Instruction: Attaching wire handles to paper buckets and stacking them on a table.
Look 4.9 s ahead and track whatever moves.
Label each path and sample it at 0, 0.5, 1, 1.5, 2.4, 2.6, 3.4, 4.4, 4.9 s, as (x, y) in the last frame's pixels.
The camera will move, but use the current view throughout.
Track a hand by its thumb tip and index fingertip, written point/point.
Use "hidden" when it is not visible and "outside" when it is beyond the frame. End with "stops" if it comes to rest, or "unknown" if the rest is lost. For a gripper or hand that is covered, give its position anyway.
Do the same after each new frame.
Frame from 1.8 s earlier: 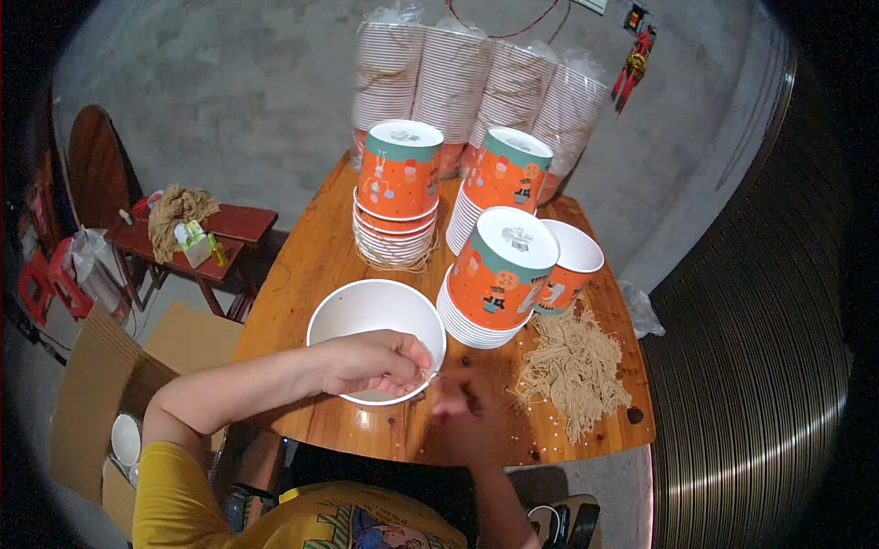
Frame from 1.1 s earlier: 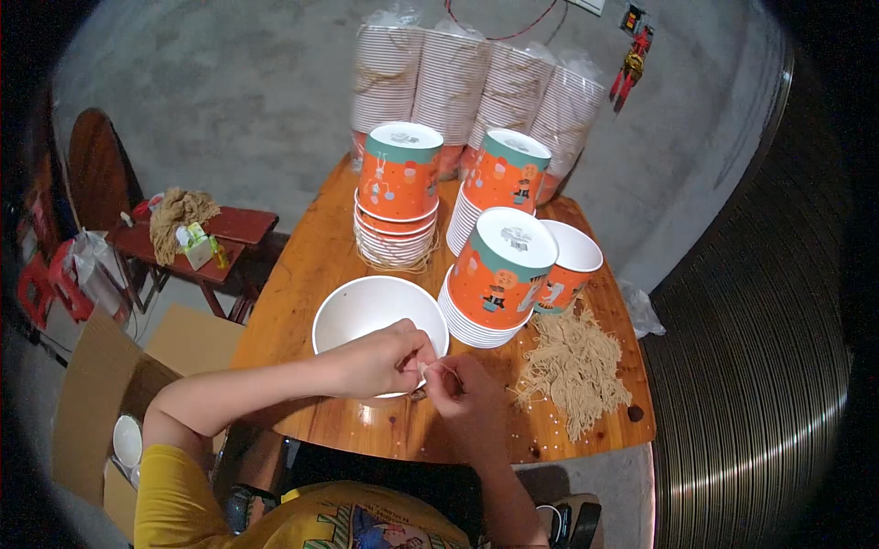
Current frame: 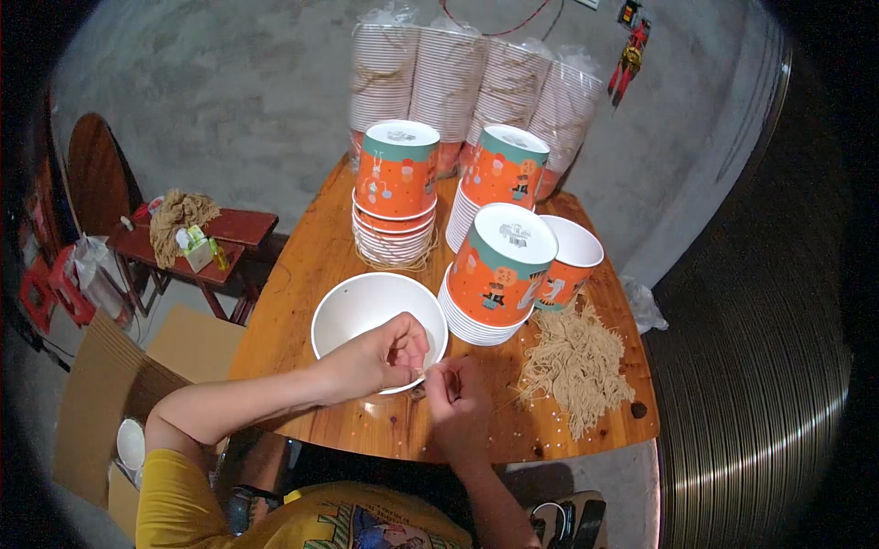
orange Halloween paper bucket: (379, 331) (381, 332) (381, 331) (381, 330) (378, 328) (378, 333) (395, 356) (379, 324) (378, 322)
tan twine handle: (423, 372) (424, 370) (427, 371) (427, 376) (431, 385) (419, 384) (379, 366) (430, 328) (417, 351)
left hand: (417, 376)/(421, 356) (421, 377)/(426, 352) (419, 370)/(417, 367) (417, 372)/(414, 370) (413, 376)/(401, 367) (394, 402)/(385, 382) (361, 397)/(352, 391) (307, 315)/(325, 305) (421, 386)/(430, 350)
right hand: (427, 374)/(435, 374) (434, 378)/(436, 373) (441, 371)/(443, 370) (442, 380)/(443, 380) (439, 396)/(444, 389) (467, 389)/(470, 381) (399, 355)/(411, 357) (554, 365)/(545, 370) (443, 377)/(454, 372)

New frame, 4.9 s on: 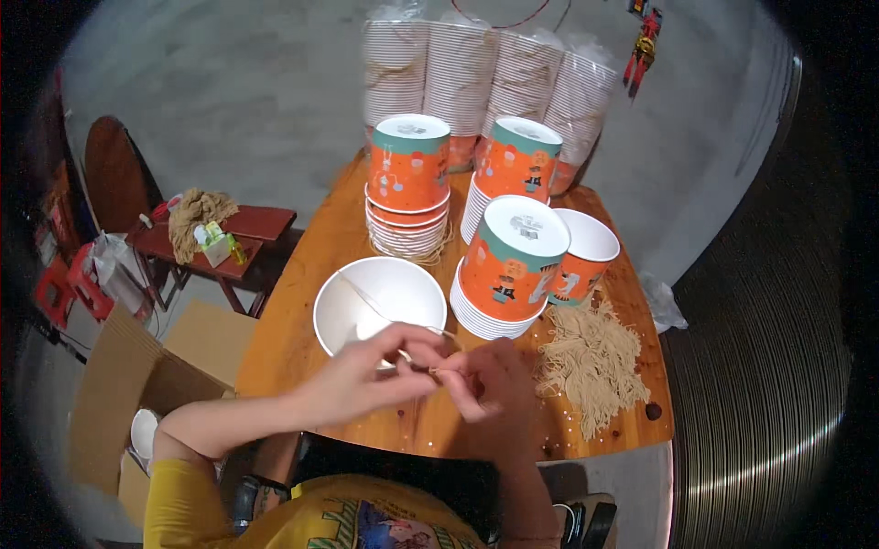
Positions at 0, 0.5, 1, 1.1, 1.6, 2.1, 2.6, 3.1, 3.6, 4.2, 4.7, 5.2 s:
tan twine handle: (419, 343) (449, 346) (437, 339) (444, 340) (433, 333) (431, 332) (436, 335) (429, 335) (431, 340) (451, 336) (444, 345) (442, 351)
left hand: (421, 378)/(432, 342) (414, 358)/(409, 356) (431, 370)/(432, 359) (424, 368)/(420, 351) (405, 367)/(414, 343) (410, 348)/(412, 344) (419, 325)/(416, 331) (428, 350)/(434, 335) (440, 345)/(438, 345) (445, 353)/(445, 358) (444, 349)/(444, 352) (433, 359)/(441, 344)
right hand: (446, 371)/(456, 365) (496, 354)/(503, 339) (445, 370)/(449, 363) (442, 370)/(447, 367) (429, 364)/(441, 361) (424, 359)/(435, 356) (436, 359)/(445, 349) (431, 341)/(436, 339) (440, 353)/(439, 345) (465, 350)/(464, 341) (449, 373)/(450, 363) (445, 365)/(457, 349)

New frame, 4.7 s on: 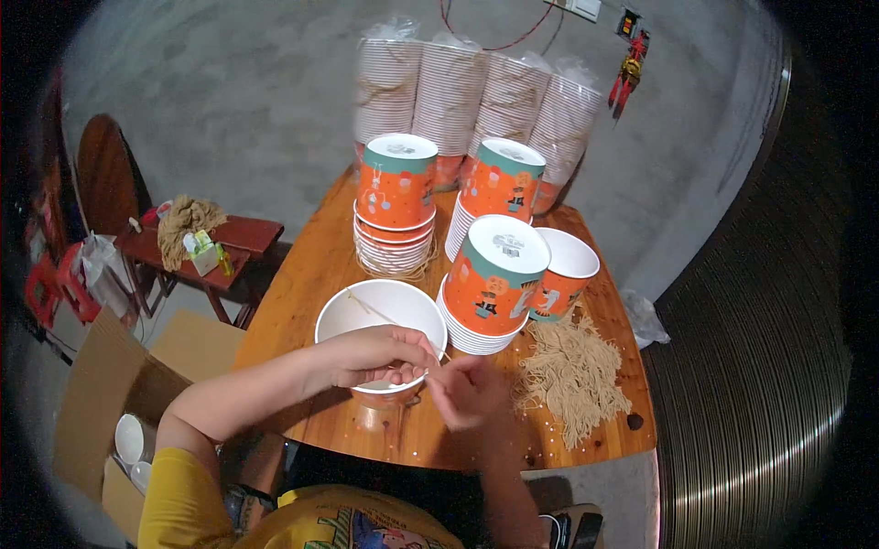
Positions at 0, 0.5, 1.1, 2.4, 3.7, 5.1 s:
tan twine handle: (430, 358) (428, 363) (422, 367) (387, 322) (387, 321) (402, 327)
left hand: (430, 361)/(429, 364) (420, 370)/(427, 357) (418, 378)/(415, 368) (428, 372)/(430, 352) (417, 368)/(412, 367) (391, 389)/(377, 392)
right hand: (434, 385)/(436, 376) (431, 377)/(443, 361) (428, 374)/(438, 373) (442, 375)/(444, 369) (441, 383)/(442, 380) (401, 365)/(398, 355)

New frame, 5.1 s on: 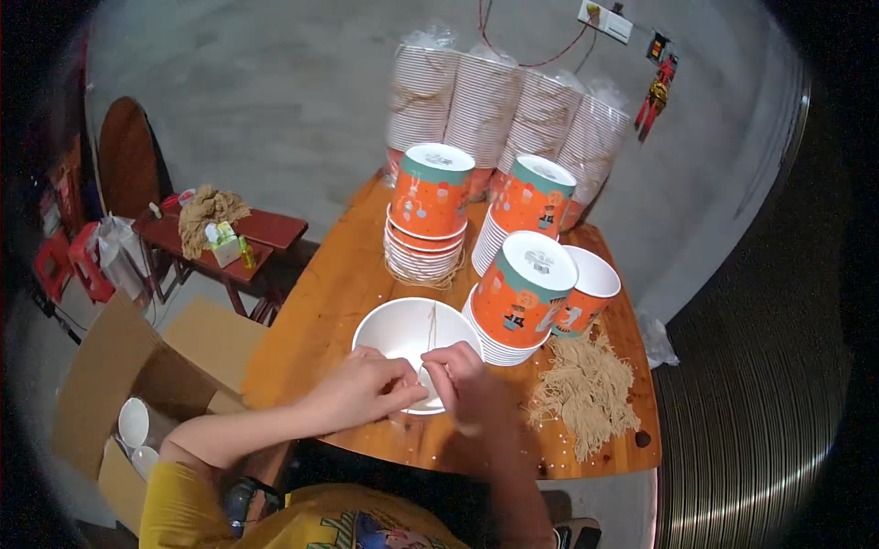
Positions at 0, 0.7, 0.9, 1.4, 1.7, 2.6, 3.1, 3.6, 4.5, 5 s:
orange Halloween paper bucket: (418, 354) (343, 366) (336, 235) (427, 155) (434, 186) (427, 198) stops
orange Halloween paper bucket: (586, 290) (586, 290) (586, 290) (586, 290) (586, 290) (586, 290) (596, 288) (615, 337) (413, 340) (412, 340)
tan twine handle: hidden hidden hidden hidden hidden hidden (605, 336) (564, 355) (457, 393) (434, 423)
left hand: (418, 393)/(403, 395) (366, 311)/(368, 302) (321, 139)/(350, 127) (409, 159)/(404, 120) (430, 190)/(436, 159) (559, 276)/(571, 245) (576, 307)/(576, 301) (576, 412)/(604, 392) (445, 417)/(459, 394) (429, 427)/(422, 417)
right hand: (428, 370)/(426, 361) (421, 365)/(418, 365) (424, 260)/(423, 272) (429, 217)/(426, 211) (476, 289)/(473, 271) (576, 323)/(581, 313) (606, 336)/(606, 332) (517, 394)/(514, 387) (449, 399)/(441, 398) (438, 422)/(434, 422)

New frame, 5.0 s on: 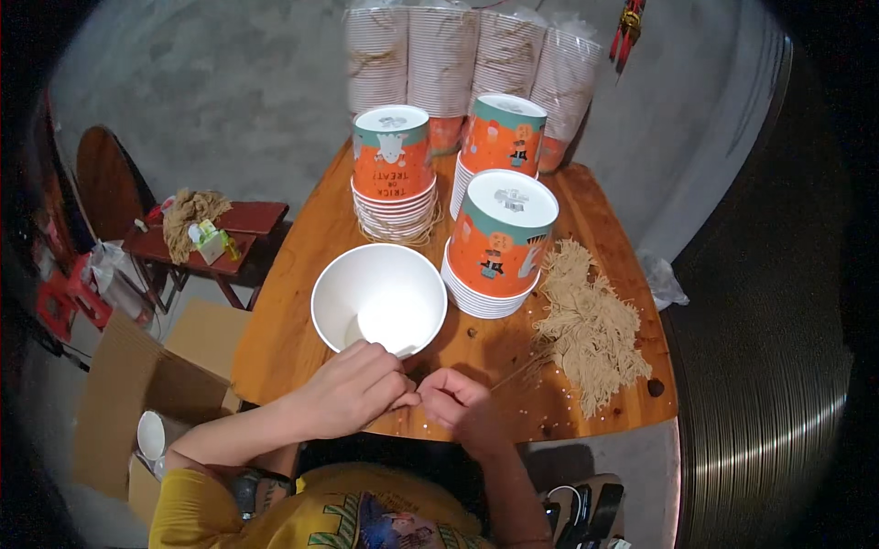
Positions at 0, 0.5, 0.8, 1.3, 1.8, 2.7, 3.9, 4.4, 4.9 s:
orange Halloween paper bucket: (379, 302) (384, 303) (386, 303) (383, 303) (390, 301) (404, 304) stops
tan twine handle: (416, 391) (423, 357) (421, 355) (419, 347) (420, 352) (451, 330) (449, 347) (462, 340) (457, 349)
left hand: (408, 396)/(399, 385) (403, 364)/(410, 340) (403, 362)/(414, 338) (412, 343)/(405, 342) (426, 330)/(427, 333) (440, 354)/(443, 357) (444, 344)/(448, 339) (453, 352)/(443, 343) (451, 343)/(455, 345)
right hand: (423, 389)/(419, 389) (421, 365)/(435, 363) (419, 362)/(434, 360) (418, 357)/(430, 355) (425, 369)/(431, 362) (465, 334)/(470, 326) (462, 351)/(467, 348) (466, 345)/(468, 345) (452, 357)/(461, 358)

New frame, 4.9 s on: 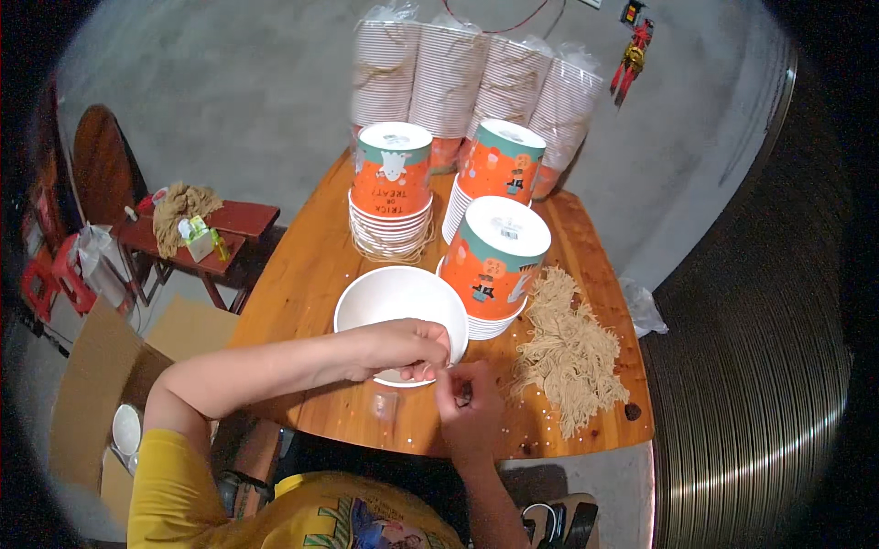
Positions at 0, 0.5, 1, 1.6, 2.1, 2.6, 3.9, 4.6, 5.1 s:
tan twine handle: (445, 368) (443, 373) (439, 370) (437, 357) (430, 357) (426, 360) (442, 358) stops
left hand: (440, 362)/(443, 364) (441, 365)/(440, 370) (430, 364)/(443, 358) (426, 357)/(442, 338) (426, 364)/(447, 342) (418, 365)/(420, 354) (426, 363)/(435, 337) (430, 369)/(441, 340) (425, 368)/(442, 339)
right hand: (440, 376)/(449, 377) (438, 378)/(446, 379) (429, 382)/(434, 376) (442, 368)/(445, 360) (433, 362)/(439, 363) (428, 365)/(434, 364) (441, 368)/(449, 363) stops

